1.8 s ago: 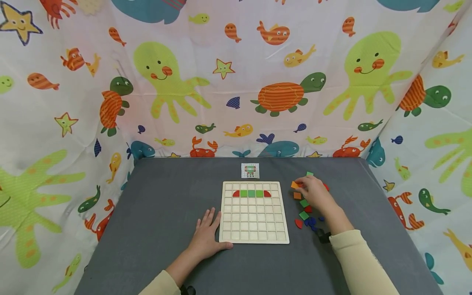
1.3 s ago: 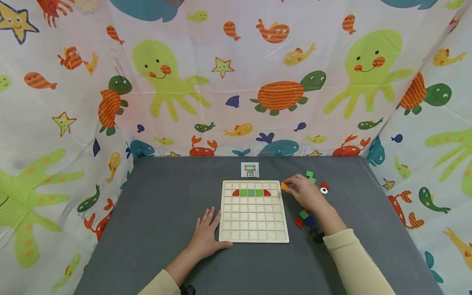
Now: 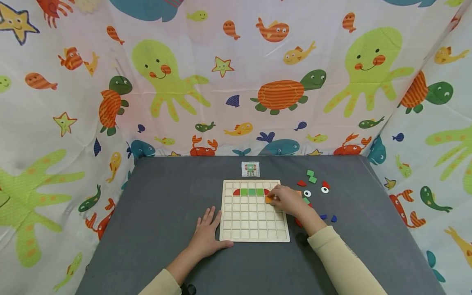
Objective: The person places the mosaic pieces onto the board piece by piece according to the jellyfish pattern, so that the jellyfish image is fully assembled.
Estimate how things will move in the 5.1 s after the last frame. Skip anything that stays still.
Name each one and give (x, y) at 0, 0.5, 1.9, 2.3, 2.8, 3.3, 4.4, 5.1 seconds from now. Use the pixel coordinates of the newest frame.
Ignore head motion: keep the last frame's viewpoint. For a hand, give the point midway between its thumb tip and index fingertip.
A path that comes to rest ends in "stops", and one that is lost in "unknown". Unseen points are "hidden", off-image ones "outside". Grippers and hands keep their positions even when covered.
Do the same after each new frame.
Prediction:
right hand: (270, 200) (270, 199) (293, 189) (305, 188) (310, 191) (310, 205) (310, 210) (312, 212)

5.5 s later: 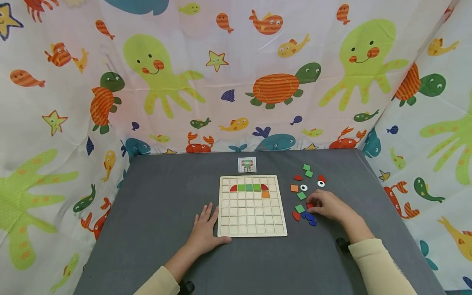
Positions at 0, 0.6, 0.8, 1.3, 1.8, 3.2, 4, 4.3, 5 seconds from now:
red quarter-circle tile: (310, 205) (309, 205) (309, 203) (297, 199) (275, 198) (266, 202) stops
right hand: (308, 206) (308, 206) (308, 204) (297, 200) (276, 199) (267, 202) (296, 192) (303, 195) (301, 196)

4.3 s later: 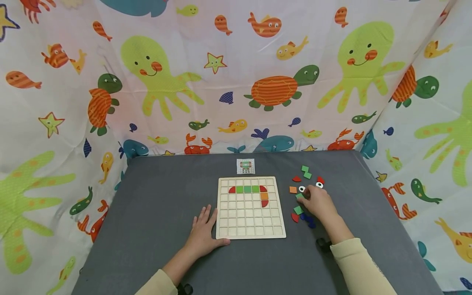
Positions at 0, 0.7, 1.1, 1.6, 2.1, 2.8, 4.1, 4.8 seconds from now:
green square tile: (299, 196) (299, 196) (298, 197) (287, 192) (272, 192) (259, 199) (257, 205) (257, 205)
right hand: (301, 197) (300, 197) (300, 198) (288, 192) (273, 193) (260, 201) (259, 202) (293, 177)

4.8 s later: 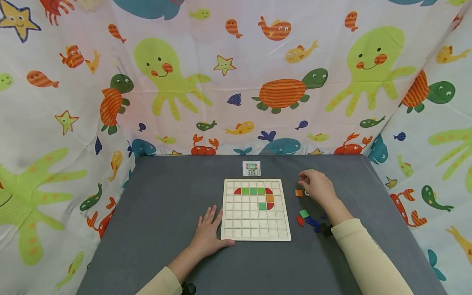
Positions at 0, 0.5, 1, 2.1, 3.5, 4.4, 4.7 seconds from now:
green square tile: (313, 178) (313, 178) (312, 179) (294, 185) (255, 207) stops
right hand: (300, 180) (314, 175) (314, 178) (295, 186) (256, 207) (260, 198) (277, 185)

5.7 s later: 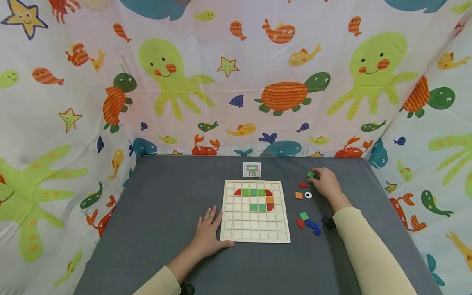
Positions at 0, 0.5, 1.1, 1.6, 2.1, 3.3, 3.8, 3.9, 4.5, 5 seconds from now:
green square tile: (310, 175) (309, 175) (299, 175) (286, 184) (271, 192) (247, 206) stops
right hand: (310, 175) (311, 175) (300, 176) (287, 184) (271, 193) (248, 208) (249, 204) (252, 203) (296, 210) (301, 221)

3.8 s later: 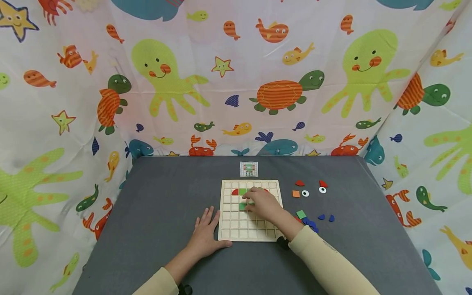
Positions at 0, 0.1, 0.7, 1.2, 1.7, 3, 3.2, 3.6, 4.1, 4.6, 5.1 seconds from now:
red quarter-circle tile: (297, 221) (297, 221) (297, 221) (297, 221) (297, 221) (291, 213) (286, 209) (275, 203) (260, 201) (246, 202) (239, 205)
right hand: (246, 203) (249, 203) (292, 209) (298, 219) (296, 223) (291, 214) (287, 210) (276, 205) (260, 202) (247, 204) (240, 206)

